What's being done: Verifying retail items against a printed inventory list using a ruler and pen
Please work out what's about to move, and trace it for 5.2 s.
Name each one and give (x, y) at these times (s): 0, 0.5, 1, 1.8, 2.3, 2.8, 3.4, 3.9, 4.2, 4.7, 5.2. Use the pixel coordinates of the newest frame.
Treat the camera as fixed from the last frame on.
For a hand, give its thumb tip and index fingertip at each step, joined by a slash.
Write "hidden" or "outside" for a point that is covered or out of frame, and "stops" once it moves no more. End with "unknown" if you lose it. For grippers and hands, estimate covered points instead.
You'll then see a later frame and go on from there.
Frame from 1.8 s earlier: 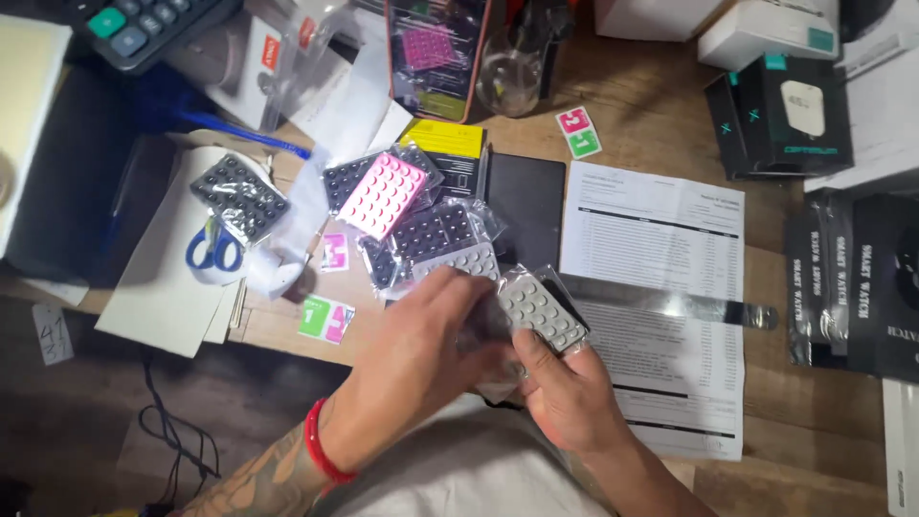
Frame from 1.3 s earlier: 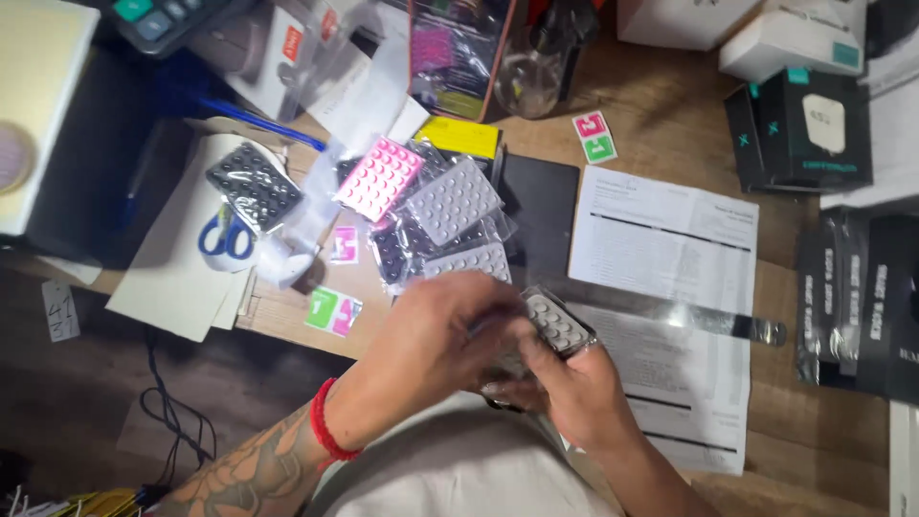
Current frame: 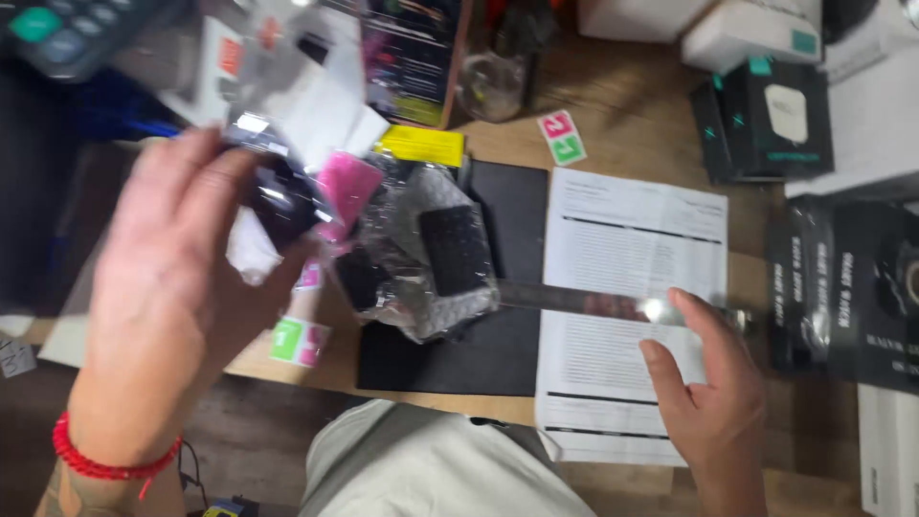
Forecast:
steel ruler: (610, 306) (625, 300) (641, 317) (638, 377) (637, 385) (636, 390) (636, 390) (630, 377) (629, 350) (630, 341) (635, 336)
black suction pad in wrapper: (280, 194) (407, 191) stops
grey suction pad in wrapper: (424, 201) (443, 188) (427, 187) stops
left hand: (309, 242)/(257, 162) (495, 305)/(494, 251) (557, 352)/(548, 317) (571, 385)/(543, 379) (568, 411)/(546, 397) (572, 414)/(549, 393) (566, 402)/(544, 393) (554, 372)/(531, 369) (534, 345)/(520, 343) (561, 366)/(534, 342) (561, 372)/(542, 356)
right hand: (646, 344)/(675, 299) (638, 342)/(655, 313) (645, 342)/(665, 328) (643, 352)/(673, 386) (643, 355)/(685, 395) (637, 382)/(659, 377) (634, 384)/(658, 372) (631, 386)/(653, 371) (635, 389)/(658, 367) (631, 385)/(651, 353) (633, 381)/(657, 344)

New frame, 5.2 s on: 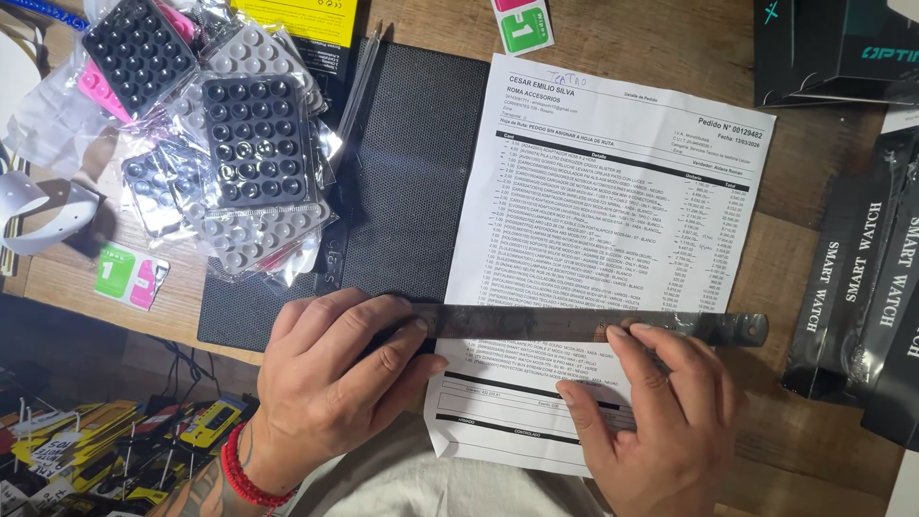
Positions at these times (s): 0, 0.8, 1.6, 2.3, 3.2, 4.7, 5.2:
steel ruler: (554, 323) (559, 324) (577, 293) (590, 275) (595, 270) (592, 272) (587, 285)
black suction pad in wrapper: (256, 141) (256, 141) (256, 141) (256, 141) (256, 141) (250, 130) (134, 172)
left hand: (440, 357)/(422, 331) (446, 372)/(431, 325) (454, 388)/(440, 301) (471, 379)/(455, 274) (467, 375)/(453, 269) (323, 239)/(267, 144) (143, 239)/(137, 200)
right hand: (565, 375)/(611, 331) (569, 375)/(619, 334) (563, 374)/(634, 317) (560, 373)/(638, 309) (561, 378)/(643, 302) (577, 385)/(651, 310) (592, 414)/(638, 324)

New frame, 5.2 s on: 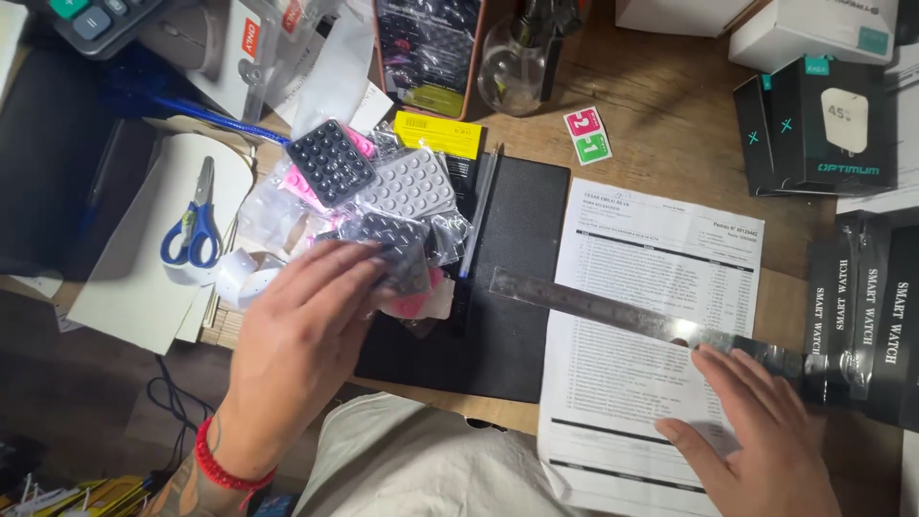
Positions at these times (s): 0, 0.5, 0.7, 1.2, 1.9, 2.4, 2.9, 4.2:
black suction pad in wrapper: (330, 162) (330, 162) (330, 162) (300, 137) (589, 395) hidden hidden hidden
black suction pad in wrapper: (388, 251) (545, 387) (581, 415) (598, 456) (583, 403) (591, 401) (539, 385) (534, 412)
black suction pad in wrapper: hidden hidden hidden hidden hidden (375, 235) (450, 339) (516, 361)
pink suction pad in wrapper: (307, 182) (307, 182) (307, 182) (321, 161) (311, 174) stops
grey suction pad in wrapper: (406, 187) (406, 187) (406, 187) (406, 187) (406, 187) (347, 132) (337, 129) (337, 129)
grey suction pad in wrapper: (385, 280) (385, 280) (385, 280) (385, 280) (378, 266) (241, 142) (221, 159) (221, 159)
left hand: (388, 295)/(384, 269) (528, 458)/(539, 429) (522, 486)/(559, 444) (288, 161)/(305, 142) (423, 300)/(426, 239) (350, 228)/(319, 158) (418, 366)/(445, 331) (434, 391)/(462, 346)
right hand: (669, 428)/(695, 355) (734, 453)/(661, 367) (604, 418)/(594, 358) (611, 449)/(605, 392) (589, 388)/(582, 349) (593, 390)/(585, 354) (544, 382)/(528, 340) (533, 408)/(543, 352)

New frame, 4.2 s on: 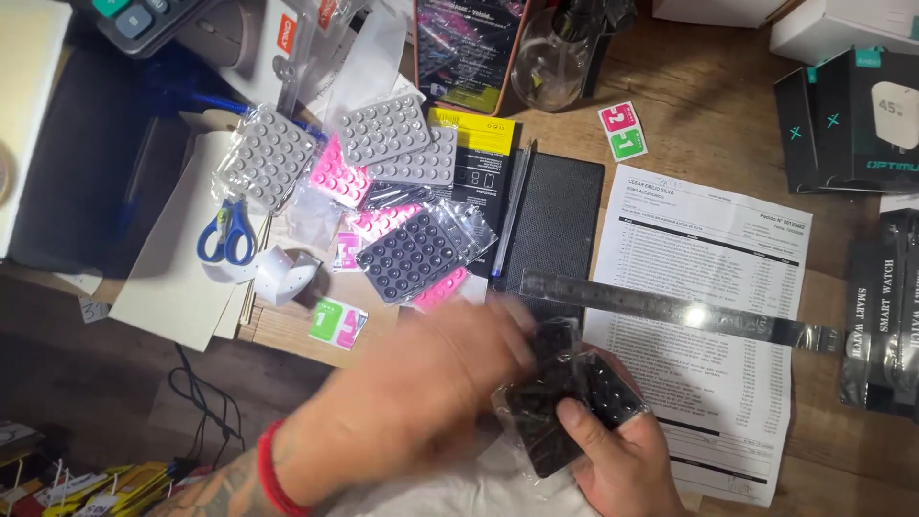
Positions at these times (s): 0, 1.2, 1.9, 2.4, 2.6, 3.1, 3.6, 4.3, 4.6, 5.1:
black suction pad in wrapper: (408, 257) (432, 244) (514, 339) (592, 396) (598, 407) (582, 400) hidden hidden hidden hidden
black suction pad in wrapper: hidden hidden (396, 204) (402, 183) (404, 176) (385, 225) (400, 247) (521, 403) hidden hidden
stack of wrapped black suction pads: hidden (575, 389) (572, 400) (595, 377) (600, 388) (582, 381) (568, 372) (561, 431) (586, 403) (600, 417)
pink suction pad in wrapper: (340, 172) (340, 172) (340, 172) (328, 155) (321, 128) (344, 153) (344, 153) (344, 153) (341, 142) (321, 101)
grey suction pad in wrapper: (383, 129) (383, 129) (383, 129) (383, 129) (372, 105) (371, 111) (371, 111) (371, 111) (371, 111) (377, 91)
left hand: (479, 389)/(507, 345) (431, 283)/(414, 236) (467, 377)/(484, 330) (392, 224)/(390, 205) (379, 199)/(369, 195) (372, 224)/(357, 207) (524, 417)/(547, 372) (495, 397)/(543, 393) (391, 198)/(390, 187) (383, 155)/(363, 170)
right hand: (566, 404)/(573, 349) (586, 395)/(585, 354) (582, 393)/(584, 346) (618, 385)/(620, 350) (622, 398)/(635, 358) (608, 389)/(618, 342) (611, 398)/(623, 343) (577, 443)/(567, 393) (613, 425)/(620, 375) (622, 442)/(635, 388)

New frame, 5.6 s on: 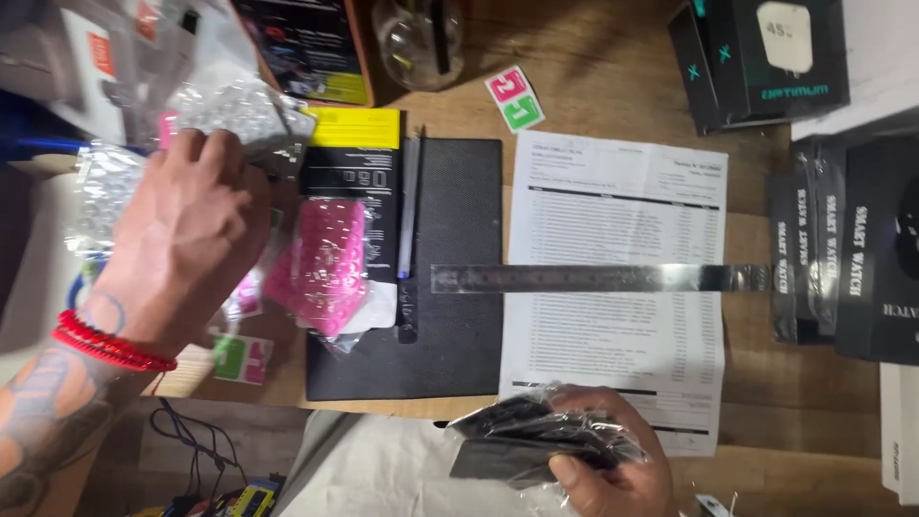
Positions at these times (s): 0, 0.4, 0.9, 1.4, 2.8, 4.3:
steel ruler: (600, 279) (600, 279) (600, 279) (600, 279) (584, 298) (584, 301)
stack of wrapped black suction pads: (538, 438) (585, 420) (545, 412) (609, 397) (639, 434) (649, 440)
pink suction pad in wrapper: (175, 132) (197, 148) (220, 166) stops
left hand: (274, 194)/(239, 207) (220, 210)/(227, 196) (537, 494)/(548, 471) (605, 447)/(614, 413) (581, 348)/(578, 302) (586, 349)/(578, 305)
right hand: (559, 456)/(558, 411) (616, 435)/(617, 387) (578, 415)/(557, 372) (623, 426)/(631, 368) (663, 435)/(644, 385) (674, 446)/(655, 394)

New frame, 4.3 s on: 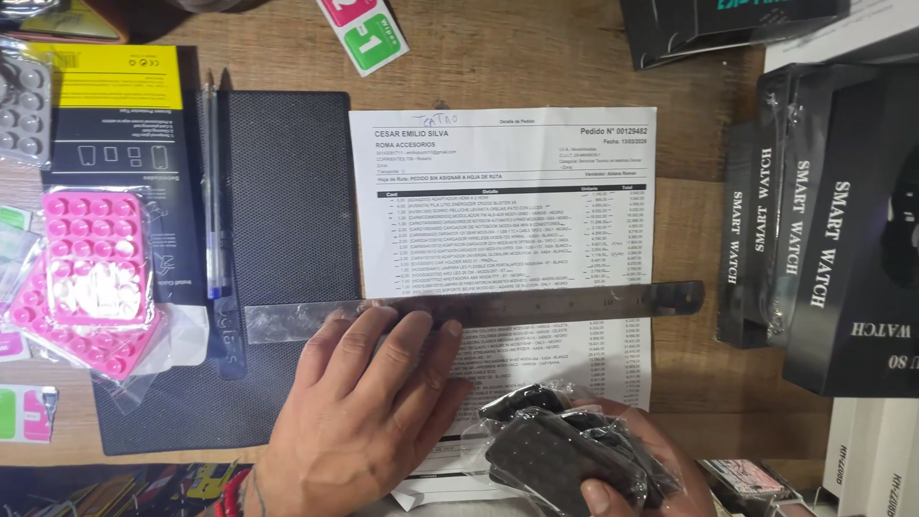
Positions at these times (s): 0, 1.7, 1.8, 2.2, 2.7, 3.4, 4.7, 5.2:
stack of wrapped black suction pads: (567, 452) (447, 481) (457, 474) outside (461, 7) stops
pair of wrapped pink suction pads: (90, 280) (90, 280) (90, 280) (90, 280) (100, 283) (114, 272) (113, 280) (109, 277)
left hand: (467, 382)/(454, 328) outside/(418, 499) outside/(373, 493) outside/(119, 501) (87, 413)/outside (156, 359)/(98, 276) (166, 361)/(107, 282) (170, 354)/(114, 290)
right hand: (584, 478)/(576, 402) (529, 391)/(546, 359) (481, 508)/(548, 363) outside (485, 132)/outside (505, 390)/(542, 328) stops

